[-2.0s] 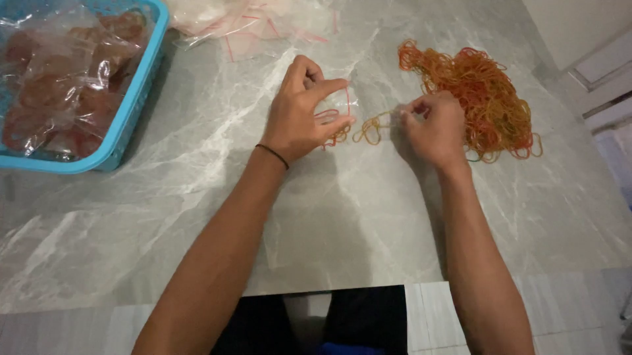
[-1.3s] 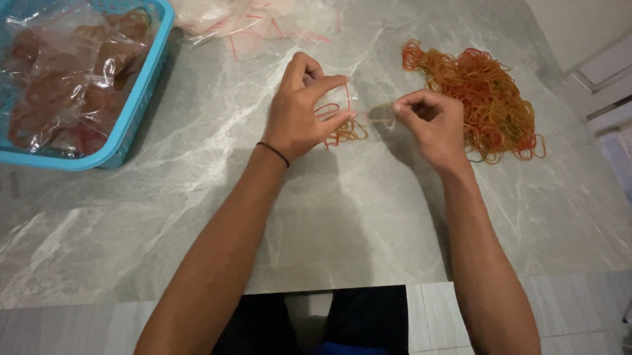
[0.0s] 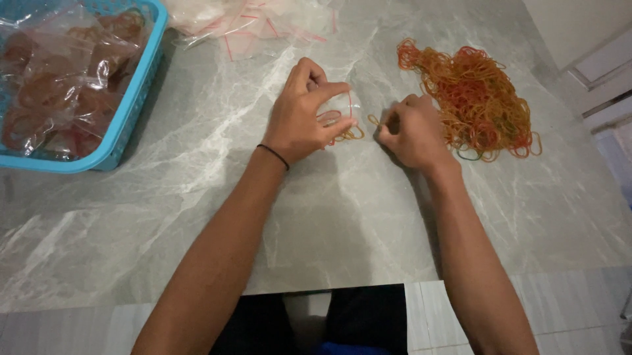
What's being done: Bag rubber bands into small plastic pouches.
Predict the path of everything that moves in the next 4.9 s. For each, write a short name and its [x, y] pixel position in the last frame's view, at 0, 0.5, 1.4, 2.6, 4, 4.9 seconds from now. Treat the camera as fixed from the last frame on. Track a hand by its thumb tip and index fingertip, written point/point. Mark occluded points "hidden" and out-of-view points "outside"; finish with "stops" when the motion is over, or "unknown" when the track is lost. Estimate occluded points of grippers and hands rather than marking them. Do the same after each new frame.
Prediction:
small clear zip pouch: [340, 107] [350, 119] [365, 127] [341, 105] [341, 113] [358, 126]
left hand: [350, 118]/[348, 93] [361, 137]/[363, 102] [377, 140]/[378, 109] [357, 120]/[350, 87] [355, 125]/[350, 95] [372, 140]/[374, 106]
right hand: [383, 131]/[386, 130] [373, 122]/[376, 120] [408, 99]/[363, 147] [366, 136]/[365, 136] [375, 130]/[377, 136] [358, 129]/[356, 129]

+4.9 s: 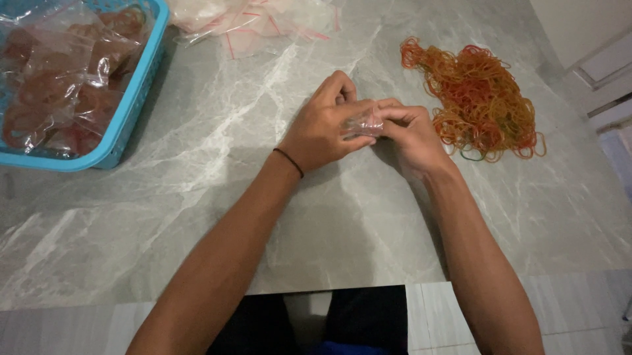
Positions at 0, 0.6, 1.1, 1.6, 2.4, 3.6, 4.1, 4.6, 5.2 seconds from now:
small clear zip pouch: [362, 124] [373, 134] [382, 148] [361, 121] [324, 96] [335, 103] [344, 113] [358, 122] [363, 123]
yellow rubber band: hidden hidden hidden hidden [343, 124] [367, 121] [372, 115] hidden hidden
left hand: [376, 139]/[379, 104] [382, 146]/[390, 114] [386, 161]/[394, 130] [372, 135]/[375, 103] [343, 109]/[335, 77] [349, 116]/[346, 90] [355, 131]/[356, 100] [375, 136]/[373, 107] [376, 133]/[378, 107]
right hand: [362, 127]/[360, 127] [364, 135]/[381, 107] [369, 139]/[378, 107] [392, 106]/[379, 117] [353, 133]/[353, 127] [380, 124]/[379, 124] [388, 118]/[386, 121] [366, 125]/[369, 121] [398, 109]/[359, 117]

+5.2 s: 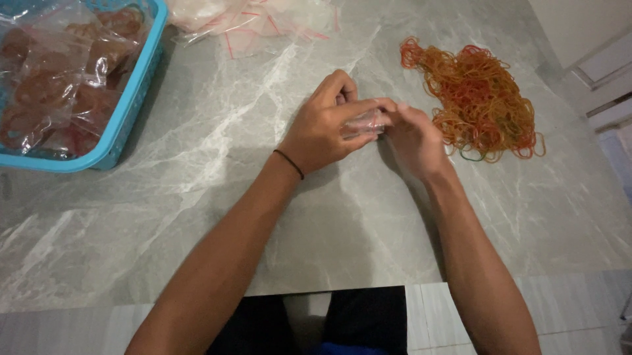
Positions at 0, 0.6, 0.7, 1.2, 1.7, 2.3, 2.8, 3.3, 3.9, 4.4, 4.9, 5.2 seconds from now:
small clear zip pouch: [363, 122] [360, 119] [357, 115] [341, 101] [330, 99] [331, 100] [337, 105] [355, 123] [363, 124] [366, 126] [356, 115] [359, 116]
brownish rubber band: hidden hidden hidden hidden [344, 123] [369, 121] [363, 123] hidden hidden hidden hidden hidden
left hand: [377, 133]/[378, 106] [373, 129]/[374, 99] [373, 132]/[369, 99] [359, 113]/[352, 82] [346, 113]/[341, 81] [349, 111]/[341, 84] [349, 117]/[347, 92] [366, 139]/[367, 110] [376, 138]/[378, 109] [378, 133]/[379, 107] [373, 117]/[371, 92] [371, 117]/[372, 98]
right hand: [399, 108]/[360, 116] [426, 94]/[362, 117] [431, 89]/[384, 97] [395, 98]/[379, 94] [353, 129]/[347, 126] [380, 133]/[376, 110] [372, 130]/[373, 131] [366, 127]/[369, 124] [389, 108]/[353, 112] [398, 107]/[346, 130] [412, 97]/[388, 98] [411, 98]/[380, 104]

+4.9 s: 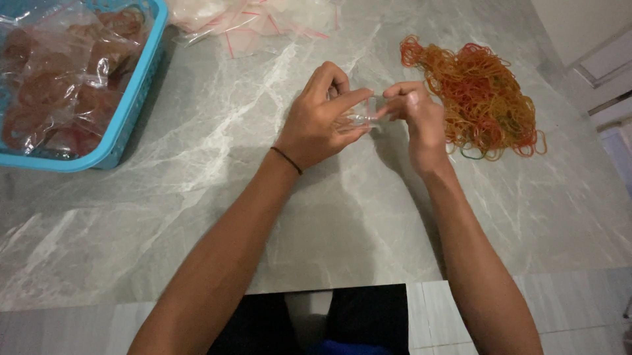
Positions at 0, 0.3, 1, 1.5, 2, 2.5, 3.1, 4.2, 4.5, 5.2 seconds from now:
small clear zip pouch: [355, 114] [358, 115] [345, 104] [327, 95] [327, 95] [328, 96] [339, 109] [356, 118] [359, 119] [362, 125]
red rubber band: hidden hidden hidden [334, 133] [367, 115] [362, 119] [370, 117] hidden hidden hidden
left hand: [372, 117]/[370, 92] [370, 116]/[371, 98] [361, 113]/[357, 86] [346, 104]/[339, 75] [344, 103]/[338, 77] [345, 102]/[338, 79] [353, 121]/[350, 95] [373, 128]/[368, 102] [373, 128]/[373, 102] [381, 130]/[379, 109]
right hand: [411, 96]/[387, 97] [410, 97]/[379, 103] [410, 93]/[377, 99] [343, 130]/[342, 127] [400, 114]/[394, 102] [363, 125]/[367, 114] [379, 117]/[378, 121] [400, 91]/[365, 109] [396, 98]/[357, 102] [391, 101]/[350, 124]

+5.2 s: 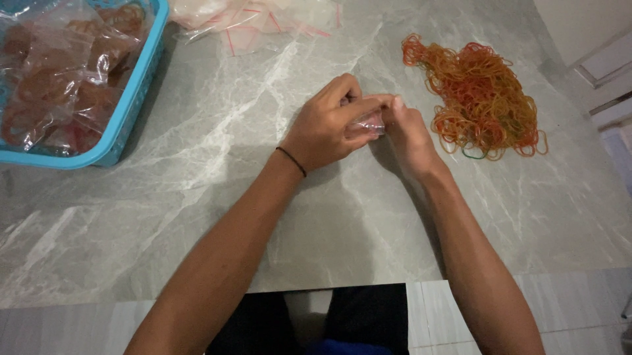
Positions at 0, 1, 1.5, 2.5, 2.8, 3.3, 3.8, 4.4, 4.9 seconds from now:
small clear zip pouch: [364, 123] [337, 94] [333, 95] [334, 96] [333, 94] [333, 94] [335, 97] [337, 98] [361, 125]
yellow-brown rubber band: hidden hidden [342, 124] [342, 123] [374, 112] [378, 122] [368, 125] [368, 132] [381, 117]
left hand: [383, 128]/[381, 107] [356, 103]/[350, 68] [354, 104]/[345, 73] [350, 103]/[346, 75] [352, 103]/[344, 73] [352, 105]/[344, 75] [353, 109]/[345, 80] [353, 110]/[346, 83] [369, 140]/[375, 109]
right hand: [393, 99]/[351, 122] [354, 130]/[350, 124] [354, 133]/[353, 138] [348, 124]/[350, 128] [379, 114]/[377, 114] [383, 132]/[381, 112] [382, 136]/[388, 135] [387, 140]/[381, 122] [381, 123]/[398, 100]

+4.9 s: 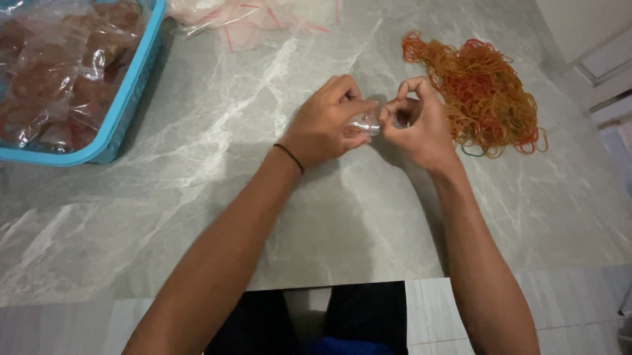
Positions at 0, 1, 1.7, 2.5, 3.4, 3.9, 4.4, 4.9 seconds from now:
small clear zip pouch: [361, 123] [359, 116] [337, 101] [340, 105] [360, 118] [364, 117] [365, 116] [360, 112]
yellow-brown rubber band: [382, 115] [388, 119] [366, 121] [368, 123] hidden hidden hidden hidden
left hand: [370, 138]/[376, 107] [375, 126]/[379, 93] [353, 112]/[352, 80] [356, 116]/[355, 85] [372, 128]/[376, 98] [376, 128]/[381, 95] [381, 124]/[384, 87] [377, 121]/[380, 75]
right hand: [382, 121]/[399, 98] [411, 90]/[394, 84] [370, 121]/[372, 120] [380, 132]/[384, 135] [369, 122]/[368, 121] [400, 99]/[353, 129] [402, 99]/[364, 126] [398, 95]/[370, 98]

